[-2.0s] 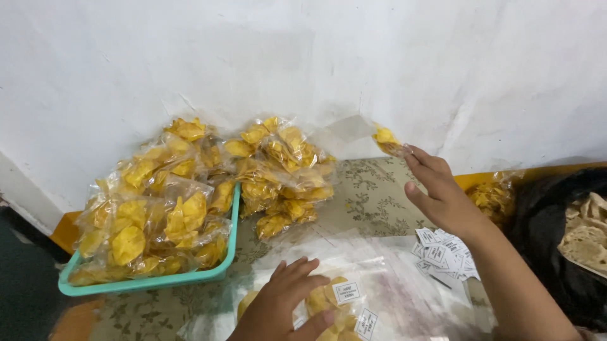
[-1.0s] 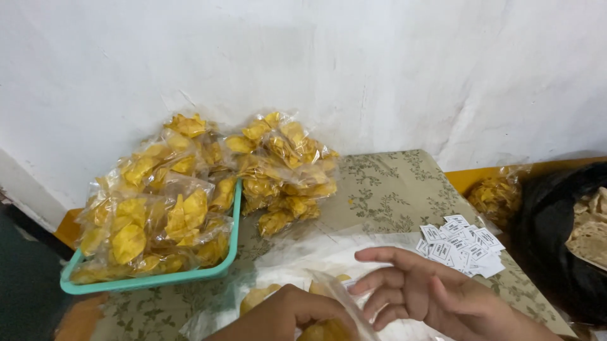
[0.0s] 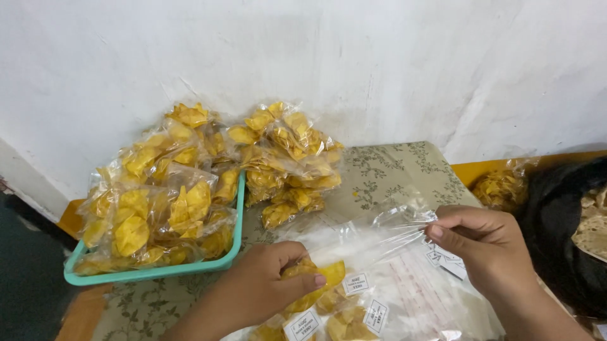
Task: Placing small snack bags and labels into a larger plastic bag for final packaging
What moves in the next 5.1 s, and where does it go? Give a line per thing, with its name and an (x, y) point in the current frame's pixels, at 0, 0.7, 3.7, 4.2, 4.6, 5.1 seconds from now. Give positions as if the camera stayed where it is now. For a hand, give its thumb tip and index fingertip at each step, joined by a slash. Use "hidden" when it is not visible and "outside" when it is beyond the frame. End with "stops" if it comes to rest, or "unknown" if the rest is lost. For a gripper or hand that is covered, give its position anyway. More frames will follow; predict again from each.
small clear bag of yellow chips: (327, 273) (337, 272) (327, 256) (332, 265) stops
white printed paper label: hidden hidden (509, 210) (412, 230) (378, 263) (370, 250)
left hand: (323, 278)/(287, 282) (323, 309)/(308, 282) (318, 282)/(311, 259) (320, 291)/(313, 267) (326, 293)/(317, 272) (328, 288)/(318, 271)
right hand: (429, 230)/(429, 233) (476, 223)/(409, 218) (520, 190)/(534, 192) (442, 216)/(430, 208) (412, 274)/(392, 252) (387, 252)/(380, 237)

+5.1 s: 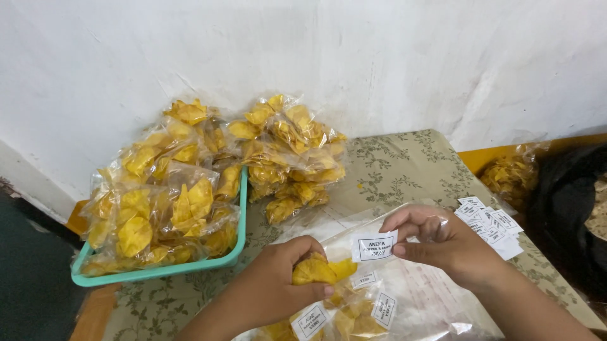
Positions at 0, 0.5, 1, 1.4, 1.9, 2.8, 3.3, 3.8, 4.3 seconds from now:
small clear bag of yellow chips: (337, 265) (336, 268) (332, 266) (334, 268) (329, 257) (352, 278) (352, 312) (474, 216) (445, 273)
white printed paper label: (376, 246) (367, 263) (353, 261) (352, 272) (341, 259) (352, 287) (361, 315) (490, 213) (455, 259)
left hand: (332, 288)/(322, 270) (337, 290)/(328, 270) (334, 283)/(324, 267) (341, 290)/(329, 269) (327, 265)/(319, 255) (336, 257)/(340, 265) (357, 291)/(358, 286) (341, 270)/(339, 265) (346, 284)/(343, 283)
right hand: (393, 249)/(386, 233) (383, 259)/(385, 253) (371, 252)/(374, 243) (372, 254)/(371, 249) (448, 219)/(449, 190) (397, 246)/(394, 217) (361, 302)/(350, 271) (504, 193)/(508, 196) (461, 252)/(456, 250)

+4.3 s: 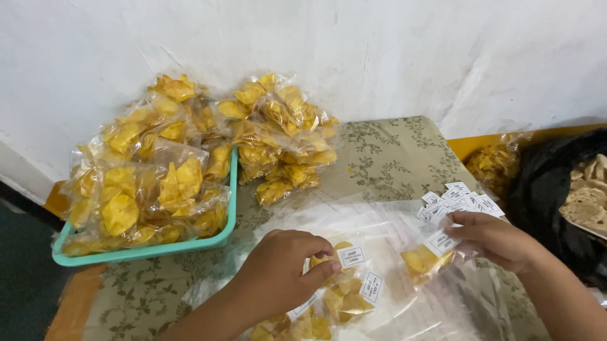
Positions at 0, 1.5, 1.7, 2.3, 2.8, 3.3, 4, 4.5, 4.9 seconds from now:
small clear bag of yellow chips: (432, 255) (362, 328) (356, 331) (354, 324) (352, 318) stops
white printed paper label: (441, 242) hidden hidden hidden hidden (360, 315) stops
large clear plastic bag of snack packets: (343, 292) (339, 300) (340, 303) (337, 303) (334, 301) (332, 297) (332, 294) stops
left hand: (338, 264)/(335, 263) (345, 326)/(330, 258) (343, 328)/(333, 255) (324, 334)/(318, 291) (318, 322)/(319, 289) outside/(343, 336) outside/(344, 321) outside/(346, 323) (341, 340)/(342, 320)
right hand: (447, 235)/(443, 233) (398, 298)/(370, 311) (413, 272)/(360, 307) (400, 285)/(358, 321) (406, 275)/(354, 300) (405, 285)/(365, 309) (402, 273)/(384, 295) (417, 295)/(382, 316) (417, 304)/(375, 301)

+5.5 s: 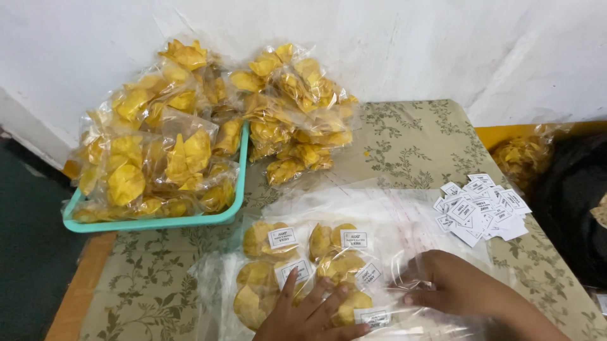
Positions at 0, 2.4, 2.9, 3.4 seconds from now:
small clear bag of yellow chips: (358, 312) (372, 305) (369, 297) (366, 292)
large clear plastic bag of snack packets: (338, 279) (329, 273) (330, 273) (326, 268)
right hand: (405, 304)/(389, 291) outside (393, 317)/(391, 316) (382, 311)/(398, 282)

